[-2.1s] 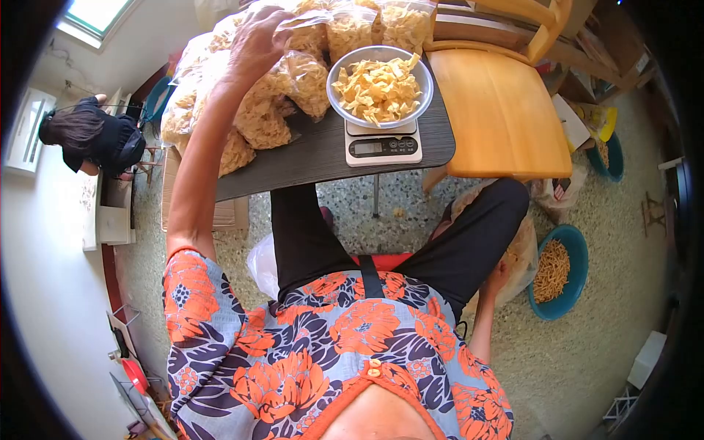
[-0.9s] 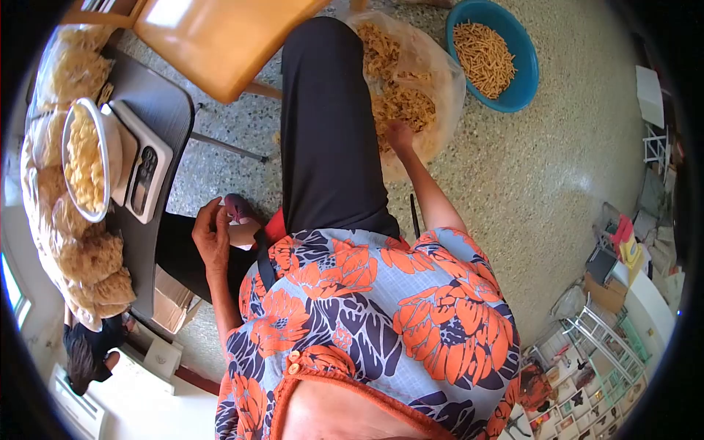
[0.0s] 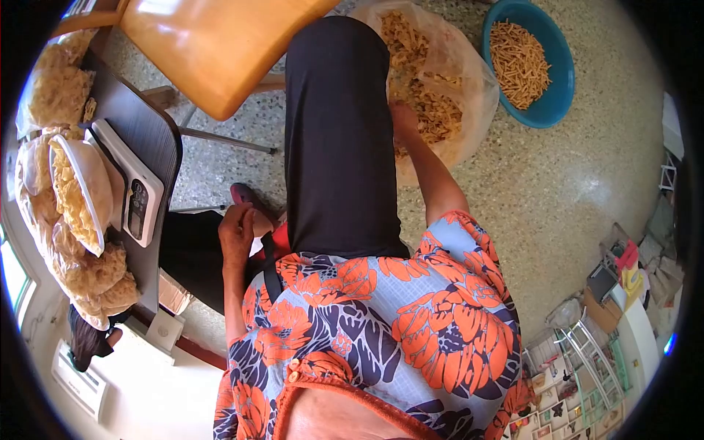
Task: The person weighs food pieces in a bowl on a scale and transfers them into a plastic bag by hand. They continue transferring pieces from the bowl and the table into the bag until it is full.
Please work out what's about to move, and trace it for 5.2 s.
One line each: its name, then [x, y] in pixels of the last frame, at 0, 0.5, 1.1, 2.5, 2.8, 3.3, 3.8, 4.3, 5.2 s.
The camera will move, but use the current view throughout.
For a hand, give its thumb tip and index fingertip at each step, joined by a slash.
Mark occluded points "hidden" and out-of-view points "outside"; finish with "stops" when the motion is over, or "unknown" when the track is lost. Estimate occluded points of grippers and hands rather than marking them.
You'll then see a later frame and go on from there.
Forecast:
handful of yellow dried food pieces: hidden [436, 108] [374, 61] [58, 221] [60, 231] [62, 221] [60, 225] [106, 178] [357, 71]
left hand: [250, 211]/[249, 206] [245, 215]/[244, 210] [247, 210]/[245, 207] [237, 210]/[231, 205] [237, 210]/[232, 204] [238, 210]/[232, 206] [238, 209]/[232, 205] [239, 209]/[234, 205] [251, 210]/[245, 202]
right hand: [388, 109]/[390, 103] [427, 105]/[429, 98] [381, 60]/[372, 27] [50, 230]/[49, 217] [56, 239]/[51, 228] [57, 226]/[52, 221] [46, 230]/[43, 223] [31, 169]/[36, 157] [382, 60]/[389, 43]

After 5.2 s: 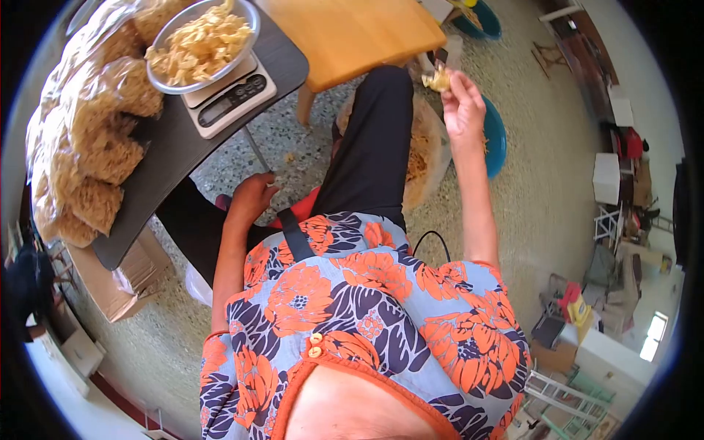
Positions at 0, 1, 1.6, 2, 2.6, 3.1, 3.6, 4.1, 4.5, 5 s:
yellow dried food piece: hidden hidden hidden hidden hidden [224, 4] [283, 53] [282, 81] [443, 114] hidden
right hand: [453, 76]/[455, 71] [318, 67]/[324, 59] [207, 89]/[203, 79] [180, 58]/[175, 47] [183, 31]/[182, 22] outside [288, 43]/[289, 47] [287, 71]/[289, 72] [449, 115]/[452, 117] [429, 119]/[434, 111]

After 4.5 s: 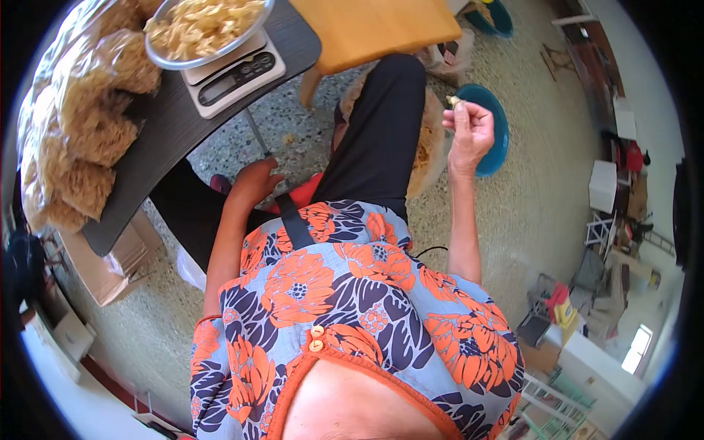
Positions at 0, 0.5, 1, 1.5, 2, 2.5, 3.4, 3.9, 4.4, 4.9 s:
small clear zip plastic bag: hidden hidden hidden hidden hidden hidden hidden hidden [154, 273] [142, 237]
left hand: [281, 179]/[275, 169] [274, 176]/[267, 169] [165, 237]/[165, 240] [205, 299]/[204, 297] [215, 244]/[208, 234] [219, 237]/[212, 229] [217, 247]/[212, 243] [191, 276]/[193, 273] [130, 280]/[130, 277] [128, 238]/[122, 234]
right hand: [460, 103]/[463, 105] [438, 105]/[443, 98] [274, 156]/[273, 155] [284, 144]/[285, 141] [293, 141]/[296, 143] [295, 142]/[300, 145] [293, 143]/[298, 144] [288, 141]/[291, 141] [170, 280]/[154, 255] [163, 227]/[152, 223]

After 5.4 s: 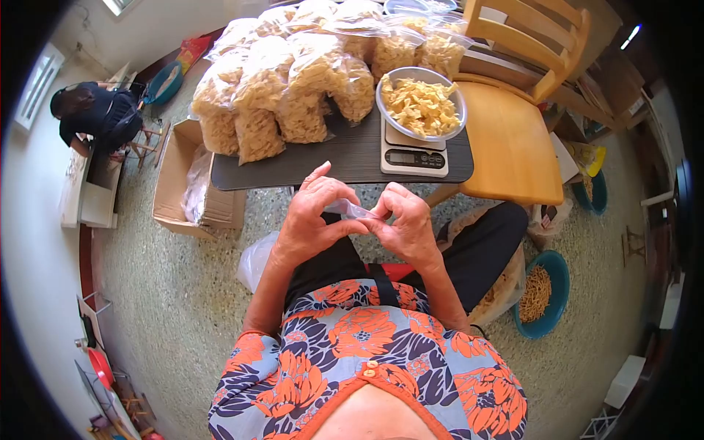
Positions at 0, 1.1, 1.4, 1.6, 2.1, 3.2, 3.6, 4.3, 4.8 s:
small clear zip plastic bag: [348, 210] [381, 213] [380, 194] [374, 191] [368, 201] [349, 198] [357, 199] [369, 202] [360, 181]
left hand: [365, 230]/[354, 201] [376, 213]/[384, 200] [379, 223]/[391, 212] [384, 234]/[391, 221] [385, 239]/[386, 235] [362, 229]/[369, 221] [359, 234]/[365, 226] [367, 233]/[363, 226] [350, 209]/[354, 204]
right hand: [363, 220]/[379, 216] [389, 198]/[385, 199] [392, 190]/[387, 192] [385, 196]/[382, 198] [384, 198]/[385, 198] [380, 200]/[380, 194] [376, 199]/[376, 194] [394, 190]/[394, 185] [394, 177]/[394, 170]

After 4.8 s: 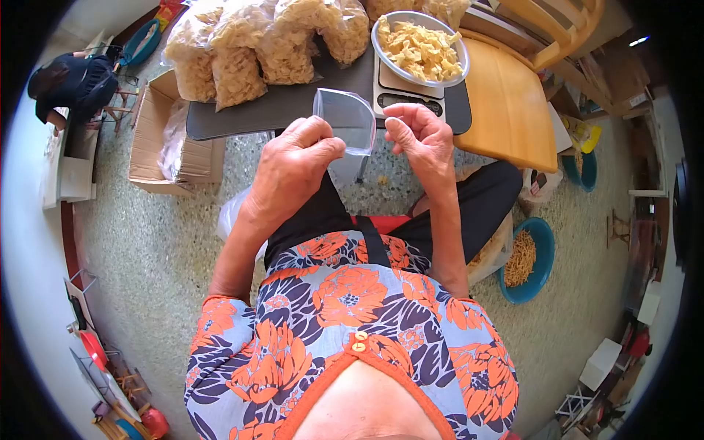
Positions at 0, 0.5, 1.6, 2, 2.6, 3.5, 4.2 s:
small clear zip plastic bag: [345, 123] [328, 81] [346, 47] [343, 49] [325, 46] [343, 54] [325, 53]
left hand: [334, 155]/[338, 149] [324, 119]/[326, 118] [339, 79]/[339, 74] [324, 75]/[328, 64] [315, 75]/[315, 66] [332, 69]/[330, 63] [319, 68]/[316, 63]
right hand: [385, 120]/[385, 114] [358, 126]/[352, 96] [462, 56]/[464, 43] [432, 24]/[429, 18] [373, 25]/[380, 13] [382, 8]/outside [412, 40]/[396, 27]

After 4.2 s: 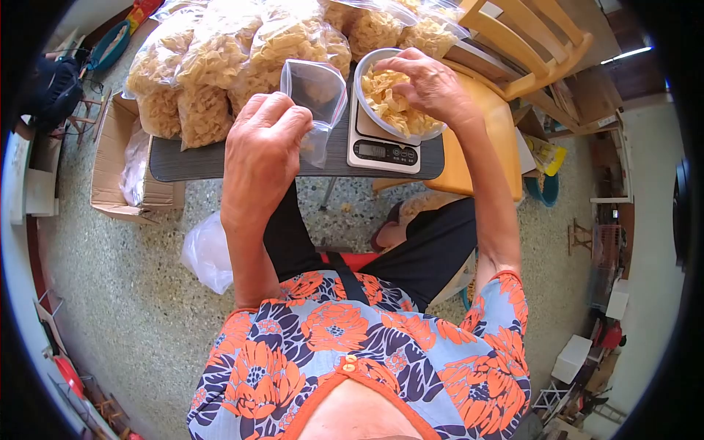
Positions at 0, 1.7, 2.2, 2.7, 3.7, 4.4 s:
small clear zip plastic bag: [315, 107] [328, 105] [331, 107] [334, 109] [319, 109] [324, 110]
left hand: [307, 124]/[305, 119] [327, 123]/[324, 119] unknown
right hand: [398, 82]/[383, 68] [414, 85]/[415, 69] [424, 82]/[424, 75] [446, 65]/[447, 62] [436, 81]/[437, 75] [431, 81]/[430, 70]

